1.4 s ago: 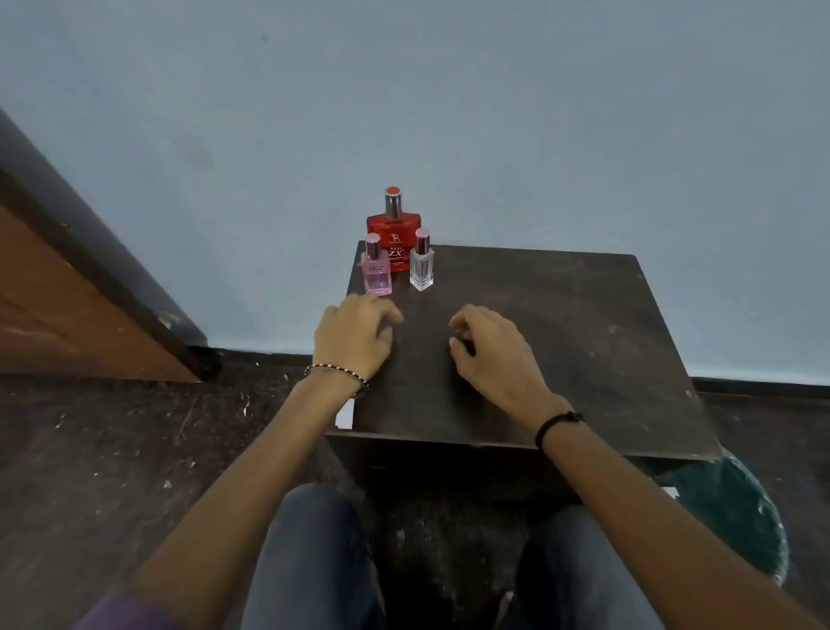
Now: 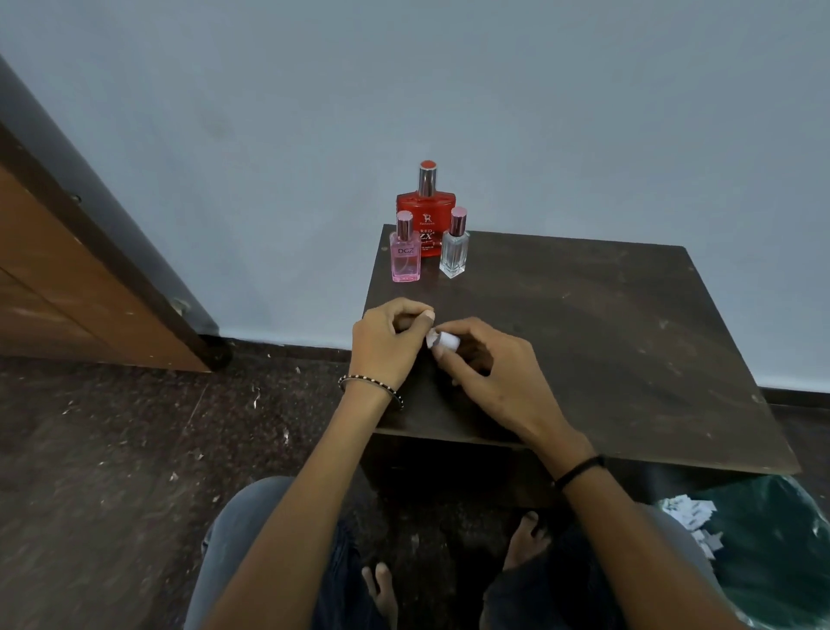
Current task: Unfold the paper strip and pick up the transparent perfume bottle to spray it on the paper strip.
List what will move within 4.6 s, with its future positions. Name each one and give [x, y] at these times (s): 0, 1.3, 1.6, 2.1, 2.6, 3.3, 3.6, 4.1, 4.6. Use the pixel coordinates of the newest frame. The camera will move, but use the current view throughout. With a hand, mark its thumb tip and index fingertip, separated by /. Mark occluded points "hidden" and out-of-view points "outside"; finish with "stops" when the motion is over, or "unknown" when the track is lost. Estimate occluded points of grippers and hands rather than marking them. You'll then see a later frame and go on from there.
white paper strip: hidden hidden hidden [473, 316] [453, 321] [449, 337] [456, 320] [462, 327] [446, 335]
bundle of white paper strips: [445, 340] [434, 332] [441, 323] [436, 330] [428, 314] [438, 330] [422, 320] hidden hidden
left hand: [426, 312]/[429, 309] [422, 309]/[417, 300] [433, 303]/[441, 306] [438, 313]/[443, 315] [425, 308]/[421, 325] [428, 322]/[420, 340] [413, 315]/[410, 331] [457, 292]/[440, 308] [435, 304]/[438, 298]
right hand: [438, 347]/[434, 332] [460, 357]/[451, 346] [461, 356]/[464, 343] [494, 308]/[501, 314] [478, 318]/[482, 327] [453, 347]/[470, 351] [470, 336]/[487, 341] [476, 348]/[473, 338] [457, 275]/[479, 248]

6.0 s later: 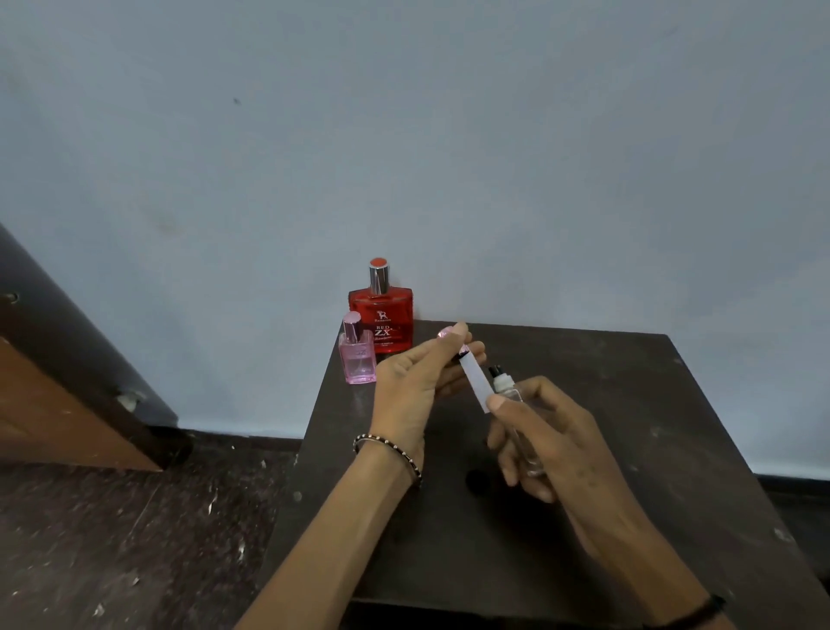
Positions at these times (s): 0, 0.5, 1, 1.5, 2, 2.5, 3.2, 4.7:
clear glass perfume bottle: [521, 423] [550, 413] [567, 400] [529, 417] [519, 424] [550, 408] [521, 419] [529, 397]
dark pink metallic cap: [451, 340] [461, 340] [463, 336] [478, 351] [475, 357] [471, 350] [478, 355] [479, 341]
white paper strip: [476, 378] [489, 368] [493, 376] [496, 386] [490, 385] [500, 386] [493, 381] hidden
left hand: [465, 330]/[475, 337] [472, 333]/[484, 341] [476, 335]/[484, 336] [492, 344]/[498, 353] [489, 348]/[494, 358] [484, 343]/[490, 351] [497, 351]/[501, 359] [482, 331]/[499, 338]
right hand: [494, 395]/[491, 400] [543, 368]/[495, 356] [539, 371]/[533, 334] [496, 420]/[493, 361] [487, 425]/[483, 370] [513, 407]/[521, 355] [490, 420]/[487, 364] [528, 408]/[526, 374]

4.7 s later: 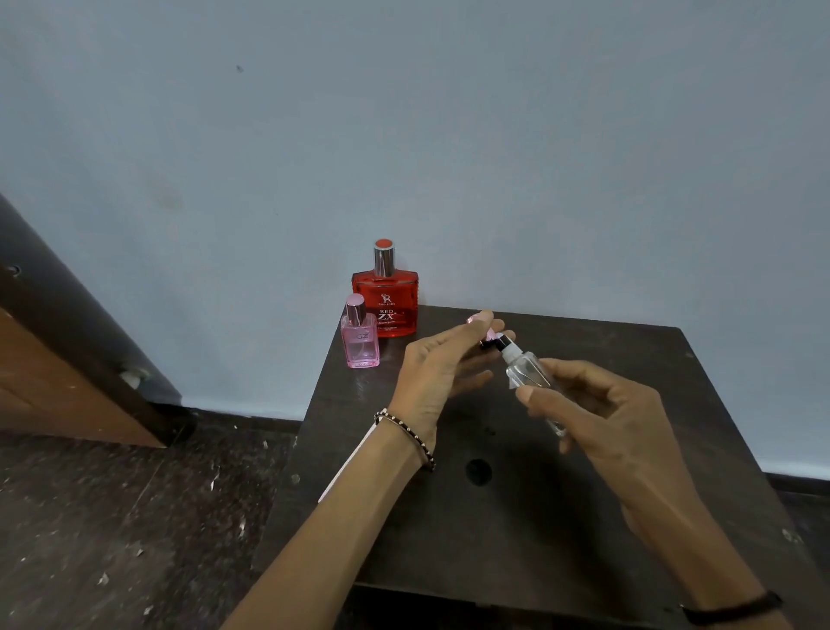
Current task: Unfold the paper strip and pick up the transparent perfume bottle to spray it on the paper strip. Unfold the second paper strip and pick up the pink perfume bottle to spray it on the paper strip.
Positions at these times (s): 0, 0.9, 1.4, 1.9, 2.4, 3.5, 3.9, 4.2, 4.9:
clear glass perfume bottle: [536, 387] [525, 379] [571, 351] [583, 338] [565, 337] [494, 319] stops
dark pink metallic cap: [485, 329] [497, 334] [558, 293] [578, 281] [572, 284] [503, 285] stops
bundle of white paper strips: [346, 465] [346, 465] [346, 465] [346, 465] [346, 465] [346, 465] [346, 465] [364, 466] [406, 467]
left hand: [488, 318]/[506, 326] [508, 323]/[525, 335] [477, 340]/[488, 329] [495, 338]/[489, 323] [495, 355]/[497, 343] [490, 348]/[491, 340] [471, 370]/[480, 356] [405, 407]/[415, 396] [384, 409]/[382, 401]
right hand: [533, 399]/[533, 363] [539, 381]/[523, 366] [586, 350]/[558, 339] [590, 341]/[568, 325] [564, 349]/[551, 323] [499, 346]/[510, 306] [501, 396]/[517, 350] [404, 456]/[408, 404] [359, 551]/[363, 438]

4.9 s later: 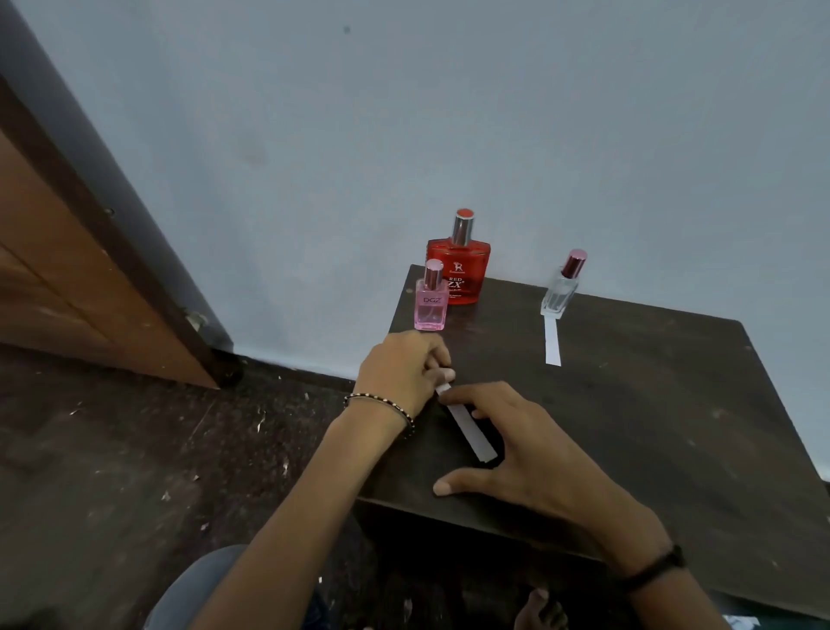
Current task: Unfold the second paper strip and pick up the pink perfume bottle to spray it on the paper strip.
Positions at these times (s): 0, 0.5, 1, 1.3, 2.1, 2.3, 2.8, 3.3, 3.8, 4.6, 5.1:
bundle of white paper strips: [467, 423] [469, 415] [472, 417] [471, 416] [487, 378] [470, 399] [472, 392] [469, 383] [469, 406] stops
left hand: [450, 369]/[448, 362] [462, 361]/[457, 358] [472, 360]/[473, 357] [473, 360]/[473, 356] [469, 342]/[469, 352] [469, 350]/[471, 349] [468, 347]/[470, 349] [472, 347]/[471, 346] [470, 353]/[473, 347] [464, 362]/[475, 354] [471, 384]/[470, 351]
right hand: [438, 486]/[437, 392] [476, 467]/[458, 399] [480, 420]/[466, 390] [475, 466]/[464, 400] [494, 383]/[490, 363] [498, 381]/[490, 361] [470, 433]/[468, 387] [492, 407]/[487, 397] [515, 368]/[521, 372] [513, 367]/[516, 369] [494, 387]/[505, 387]

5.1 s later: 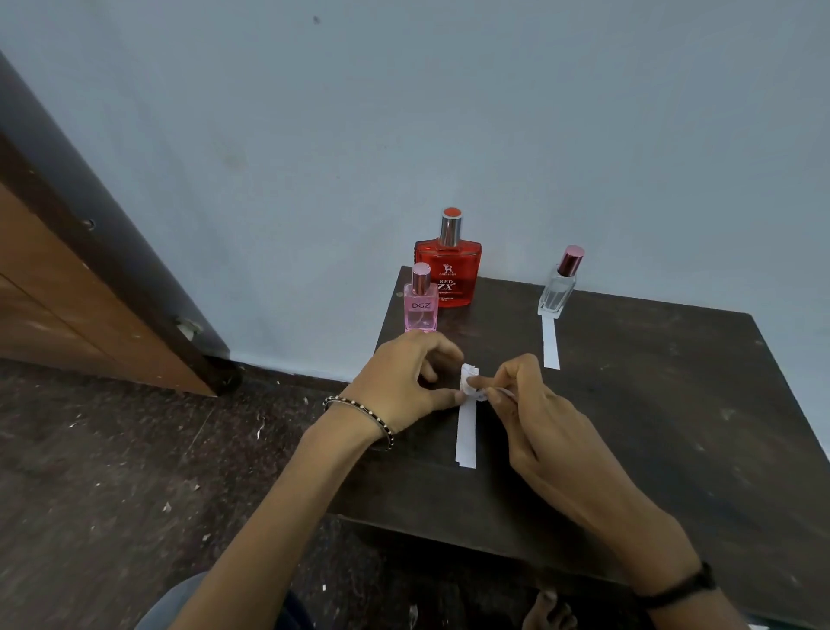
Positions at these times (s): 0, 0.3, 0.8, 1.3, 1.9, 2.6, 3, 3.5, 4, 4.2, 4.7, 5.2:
pink glass perfume bottle: [420, 310] [420, 310] [420, 310] [420, 310] [420, 310] [420, 310] [420, 310] [419, 307] [492, 318] [557, 351] [619, 384] [623, 384]
light pink metallic cap: [421, 277] [421, 277] [421, 277] [421, 277] [421, 277] [421, 277] [421, 277] [420, 278] [527, 294] [603, 322] [624, 320] [576, 289]
white paper strip: [488, 391] [490, 387] [484, 403] [480, 391] [494, 389] [502, 396] [460, 396] [464, 413] [484, 384] [506, 391] [538, 362] [575, 329]
left hand: [464, 393]/[463, 357] [471, 392]/[460, 387] [472, 382]/[475, 368] [461, 387]/[482, 367] [460, 387]/[476, 365] [476, 355]/[479, 347] [436, 354]/[448, 355] [425, 381]/[437, 390] [450, 353]/[479, 350] [487, 342]/[511, 337] [617, 307]/[618, 334] [578, 283]/[595, 298]
right hand: [488, 398]/[499, 399] [479, 393]/[485, 386] [483, 404]/[472, 384] [490, 431]/[472, 390] [495, 402]/[483, 384] [505, 410]/[483, 383] [482, 377]/[469, 356] [385, 303]/[435, 327] [478, 317]/[500, 309] [539, 349]/[563, 331] [611, 358]/[593, 365] [584, 369]/[594, 367]

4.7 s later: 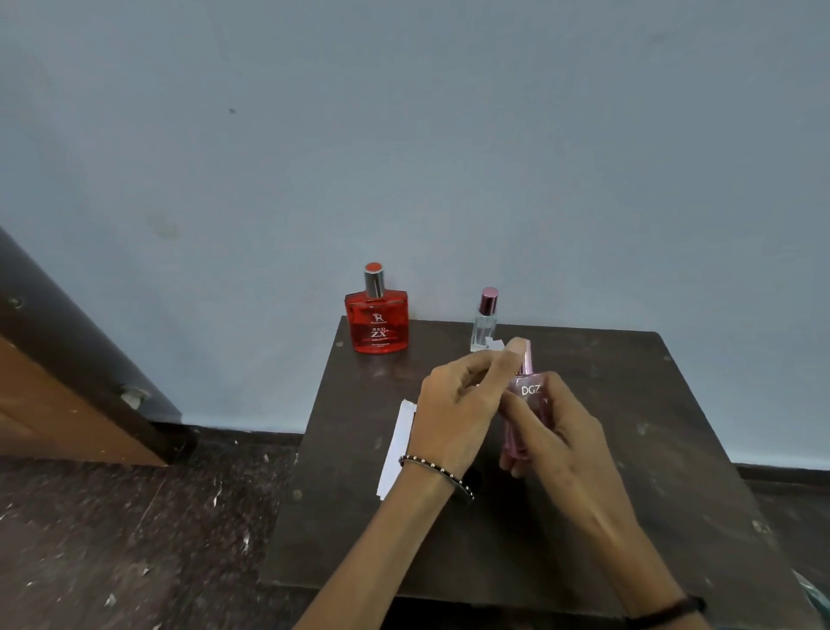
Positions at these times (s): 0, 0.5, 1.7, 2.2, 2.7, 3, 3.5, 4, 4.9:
pink glass perfume bottle: [525, 414] [526, 414] [546, 414] [523, 425] [521, 430] [519, 424] [564, 415] [530, 409] [577, 399]
light pink metallic cap: [521, 356] [481, 330] [494, 346] [488, 352] [489, 355] [487, 351] [475, 340] [511, 349] [583, 343]
white paper strip: [461, 400] [487, 366] [503, 391] [490, 385] [489, 389] [487, 384] [486, 387] [505, 389] [536, 391]
left hand: [516, 344]/[526, 366] [483, 324]/[501, 336] [500, 339]/[508, 353] [498, 342]/[500, 358] [499, 346]/[505, 364] [496, 345]/[504, 359] [480, 334]/[490, 347] [511, 346]/[520, 355] [522, 361]/[541, 356]
right hand: [510, 393]/[507, 397] [491, 405]/[503, 401] [525, 398]/[515, 352] [484, 428]/[491, 376] [482, 426]/[489, 376] [482, 425]/[489, 373] [539, 399]/[535, 386] [532, 395]/[532, 368] [584, 389]/[590, 365]

